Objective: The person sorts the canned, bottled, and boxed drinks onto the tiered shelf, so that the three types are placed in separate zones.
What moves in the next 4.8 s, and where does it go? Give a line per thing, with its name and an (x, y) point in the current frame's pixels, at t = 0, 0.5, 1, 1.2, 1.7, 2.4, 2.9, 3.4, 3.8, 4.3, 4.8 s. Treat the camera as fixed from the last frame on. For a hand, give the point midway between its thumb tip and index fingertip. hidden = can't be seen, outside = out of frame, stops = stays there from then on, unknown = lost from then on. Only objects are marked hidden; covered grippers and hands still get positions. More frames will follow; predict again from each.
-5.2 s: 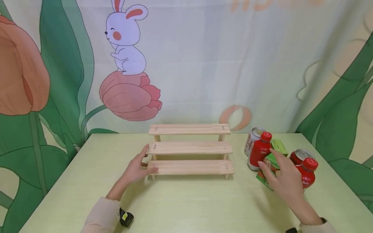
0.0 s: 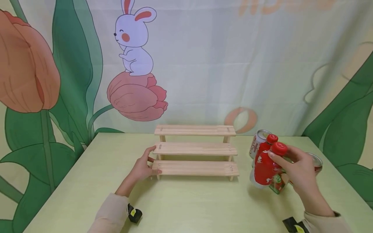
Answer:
red bottle with red cap: (267, 166) (256, 159) (244, 153) (240, 151) (230, 143) (221, 135) (214, 130) (206, 124) (201, 121) (195, 116) (190, 112)
right hand: (269, 144) (257, 138) (243, 132) (240, 130) (231, 124) (222, 117) (214, 113) (207, 107) (201, 104) (196, 99) (191, 96)

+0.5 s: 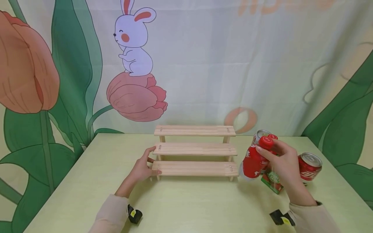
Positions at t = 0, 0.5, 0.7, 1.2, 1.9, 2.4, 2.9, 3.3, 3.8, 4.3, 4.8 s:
red bottle with red cap: (256, 159) (243, 153) (240, 151) (230, 144) (221, 136) (213, 130) (206, 125) (201, 122) (195, 117) (190, 113) (187, 112)
right hand: (257, 139) (243, 132) (239, 131) (231, 125) (222, 117) (214, 113) (207, 107) (201, 104) (196, 99) (191, 96) (187, 96)

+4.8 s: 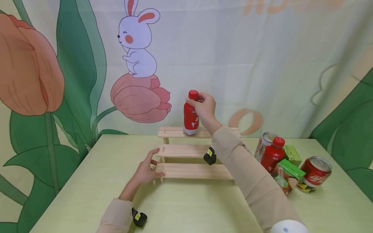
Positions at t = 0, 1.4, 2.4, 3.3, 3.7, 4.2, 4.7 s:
right hand: (191, 97) (191, 99) (198, 107) (201, 121) (203, 125) (208, 133) (214, 137)

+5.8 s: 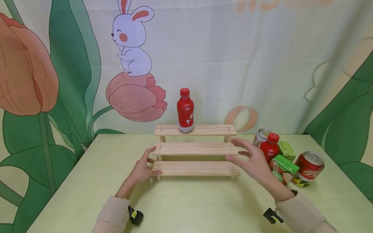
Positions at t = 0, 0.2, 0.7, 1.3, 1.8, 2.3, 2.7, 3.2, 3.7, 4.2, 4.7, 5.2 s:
green and orange juice carton: (283, 170) (283, 170) (283, 170) (283, 170) (283, 170) (283, 170) (283, 170) (277, 173) (277, 173) (279, 174) (277, 173) (270, 166)
right hand: (225, 145) (228, 147) (239, 151) (257, 153) (272, 156) (282, 161) (283, 163) (281, 164) (282, 165) (282, 165) (280, 162) (274, 158)

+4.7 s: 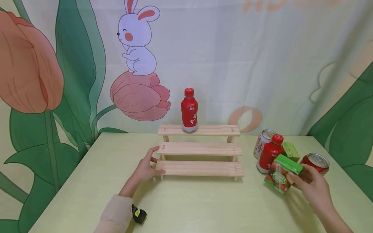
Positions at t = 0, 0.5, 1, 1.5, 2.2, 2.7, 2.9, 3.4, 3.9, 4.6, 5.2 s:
green and orange juice carton: (283, 174) (276, 167) (267, 159) (261, 152) (262, 155) (269, 171) (269, 173) (269, 175) stops
right hand: (284, 164) (278, 159) (271, 149) (265, 142) (266, 145) (270, 160) (270, 161) (270, 164) (280, 147) (271, 135) (271, 135)

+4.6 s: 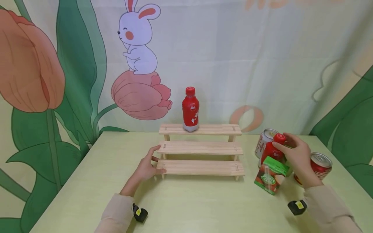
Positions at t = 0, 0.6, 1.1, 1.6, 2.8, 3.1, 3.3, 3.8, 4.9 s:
red bottle with red cap: (273, 150) (272, 151) (274, 146) (273, 139) (252, 123) (243, 120) (239, 118) (231, 112) (213, 104)
right hand: (273, 134) (272, 134) (275, 128) (275, 117) (252, 101) (244, 99) (240, 96) (230, 92) (212, 90)

